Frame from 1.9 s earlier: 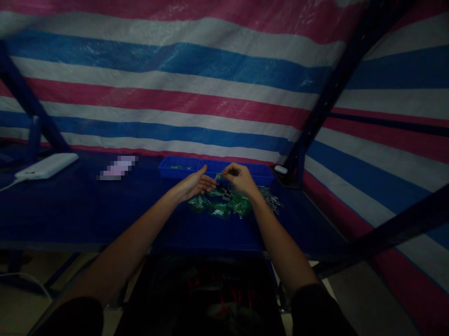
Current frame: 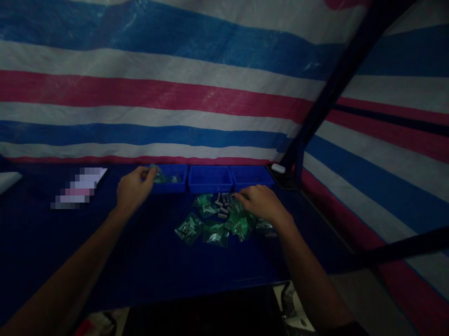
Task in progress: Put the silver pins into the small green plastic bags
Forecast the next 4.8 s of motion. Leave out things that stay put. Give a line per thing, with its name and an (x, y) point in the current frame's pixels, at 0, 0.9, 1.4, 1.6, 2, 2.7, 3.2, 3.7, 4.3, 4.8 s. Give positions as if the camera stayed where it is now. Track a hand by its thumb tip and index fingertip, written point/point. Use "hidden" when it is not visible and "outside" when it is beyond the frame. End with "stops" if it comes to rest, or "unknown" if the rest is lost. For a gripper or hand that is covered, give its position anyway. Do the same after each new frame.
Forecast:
small green plastic bag: (189, 229) (194, 229) (222, 198) (218, 194) (211, 196) (208, 206) hidden hidden hidden hidden
small green plastic bag: hidden hidden hidden hidden hidden hidden (225, 218) (236, 177) (216, 174) (216, 192)
left hand: (155, 169)/(154, 172) (200, 186)/(208, 200) (210, 191)/(219, 185) (213, 193)/(216, 189) (206, 189)/(206, 189) (206, 185)/(206, 197) (234, 209)/(229, 212) (226, 184)/(227, 185) (211, 179)/(211, 180) (205, 192)/(211, 190)
right hand: (234, 195)/(239, 201) (227, 185)/(222, 188) (226, 176)/(221, 191) (224, 187)/(214, 183) (222, 201)/(210, 189) (220, 199)/(208, 188) (261, 220)/(256, 214) (251, 175)/(238, 186) (225, 183)/(215, 179) (221, 184)/(216, 192)

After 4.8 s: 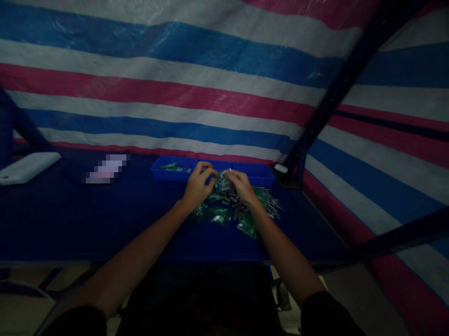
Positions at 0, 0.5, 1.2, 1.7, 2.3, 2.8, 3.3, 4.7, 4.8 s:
small green plastic bag: (221, 179) (210, 169) hidden hidden hidden hidden hidden hidden hidden
small green plastic bag: hidden hidden hidden (229, 180) (246, 161) (223, 170) (233, 168) (205, 173) (205, 173)
left hand: (212, 178)/(217, 178) (203, 163)/(201, 171) (254, 204)/(259, 198) (223, 175)/(221, 183) (226, 168)/(226, 173) (214, 173)/(218, 169) (241, 215)/(234, 219) (202, 165)/(200, 172) (202, 165)/(200, 172)
right hand: (226, 171)/(221, 180) (223, 178)/(216, 166) (274, 165)/(272, 165) (250, 169)/(249, 170) (249, 161)/(250, 159) (225, 167)/(224, 177) (240, 165)/(234, 173) (263, 193)/(258, 192) (265, 190)/(259, 190)

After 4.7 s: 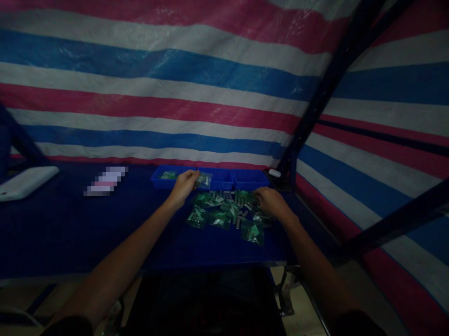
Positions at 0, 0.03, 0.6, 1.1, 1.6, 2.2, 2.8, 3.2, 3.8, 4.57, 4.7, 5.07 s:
small green plastic bag: hidden hidden hidden hidden hidden (219, 192) (221, 187) (223, 179) (205, 176) (190, 171) (189, 172) (212, 177)
left hand: (201, 172)/(199, 179) (201, 173)/(199, 180) (203, 178)/(204, 176) (191, 168)/(201, 174) (186, 168)/(188, 160) (216, 193)/(218, 191) unknown
right hand: (259, 197)/(254, 197) (260, 194)/(255, 194) (231, 174)/(226, 187) (209, 184)/(201, 185) (226, 175)/(221, 174) (227, 192)/(219, 182) (226, 183)/(223, 168) (232, 177)/(234, 166) (219, 175)/(216, 178) (215, 183)/(211, 176) (209, 197)/(211, 188) (209, 200)/(209, 196)

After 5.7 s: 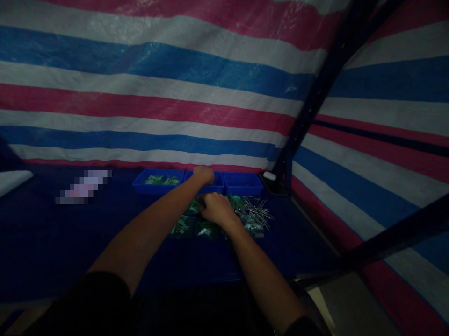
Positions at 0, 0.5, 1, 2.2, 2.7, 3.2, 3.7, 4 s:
small green plastic bag: (188, 178) (178, 175) hidden hidden hidden hidden hidden hidden
small green plastic bag: (201, 203) (202, 206) (197, 183) (168, 178) hidden hidden hidden hidden
small green plastic bag: hidden hidden hidden hidden hidden (226, 184) (208, 182) (201, 193)
left hand: (210, 184)/(211, 180) (170, 175)/(179, 163) (189, 173)/(195, 194) (161, 168)/(172, 177) (251, 228)/(251, 219) (228, 187)/(226, 184) (200, 184)/(203, 184) (198, 185)/(199, 190)
right hand: (204, 207)/(201, 205) (200, 208)/(199, 202) (204, 186)/(201, 186) (233, 172)/(235, 175) (254, 171)/(257, 174) (241, 169)/(239, 178) (212, 184)/(214, 181) (210, 190)/(203, 190)

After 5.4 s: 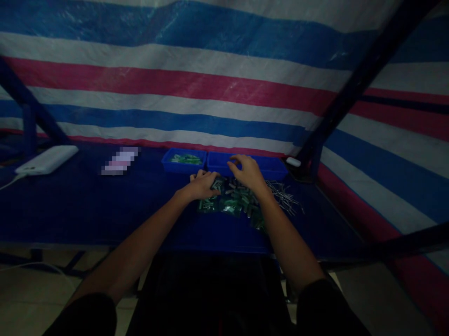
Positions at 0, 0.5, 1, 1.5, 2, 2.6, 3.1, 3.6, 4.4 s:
small green plastic bag: (218, 185) (220, 176) (221, 168) (226, 159) (208, 162) (192, 159) hidden hidden hidden
small green plastic bag: hidden (206, 204) (206, 204) (206, 204) (206, 204) (206, 204) (206, 204) (206, 204) (209, 173)
small green plastic bag: hidden hidden hidden hidden (196, 189) (196, 189) (197, 187) (204, 187) (207, 193)
left hand: (219, 193)/(220, 178) (224, 182)/(221, 179) (215, 170)/(224, 165) (216, 169)/(221, 156) (207, 156)/(207, 160) (189, 153)/(188, 155) (195, 180)/(204, 176) (207, 184)/(208, 179) (212, 171)/(213, 161)

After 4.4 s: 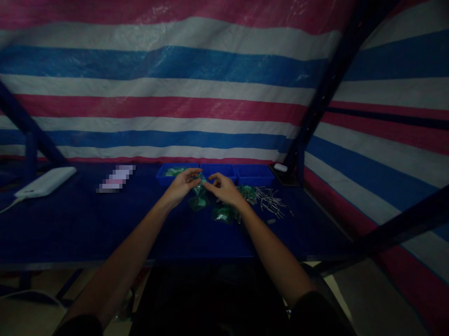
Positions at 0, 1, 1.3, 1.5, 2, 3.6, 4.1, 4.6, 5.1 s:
small green plastic bag: (200, 184) (204, 174) (218, 162) (223, 152) hidden hidden (210, 156) (200, 177) (202, 172)
small green plastic bag: (198, 203) (198, 203) (198, 203) (198, 203) (196, 181) (170, 168) hidden hidden hidden
left hand: (203, 182)/(204, 172) (199, 177)/(201, 175) (204, 181)/(206, 172) (205, 191)/(205, 184) (203, 183)/(200, 182) (178, 167)/(176, 163) (180, 166)/(183, 170) (202, 180)/(201, 177) (198, 173)/(203, 179)
right hand: (206, 183)/(208, 183) (212, 177)/(208, 178) (223, 166)/(221, 166) (229, 165)/(226, 156) (226, 173)/(221, 177) (208, 168)/(214, 171) (215, 161)/(214, 158) (207, 177)/(208, 180) (214, 177)/(205, 172)

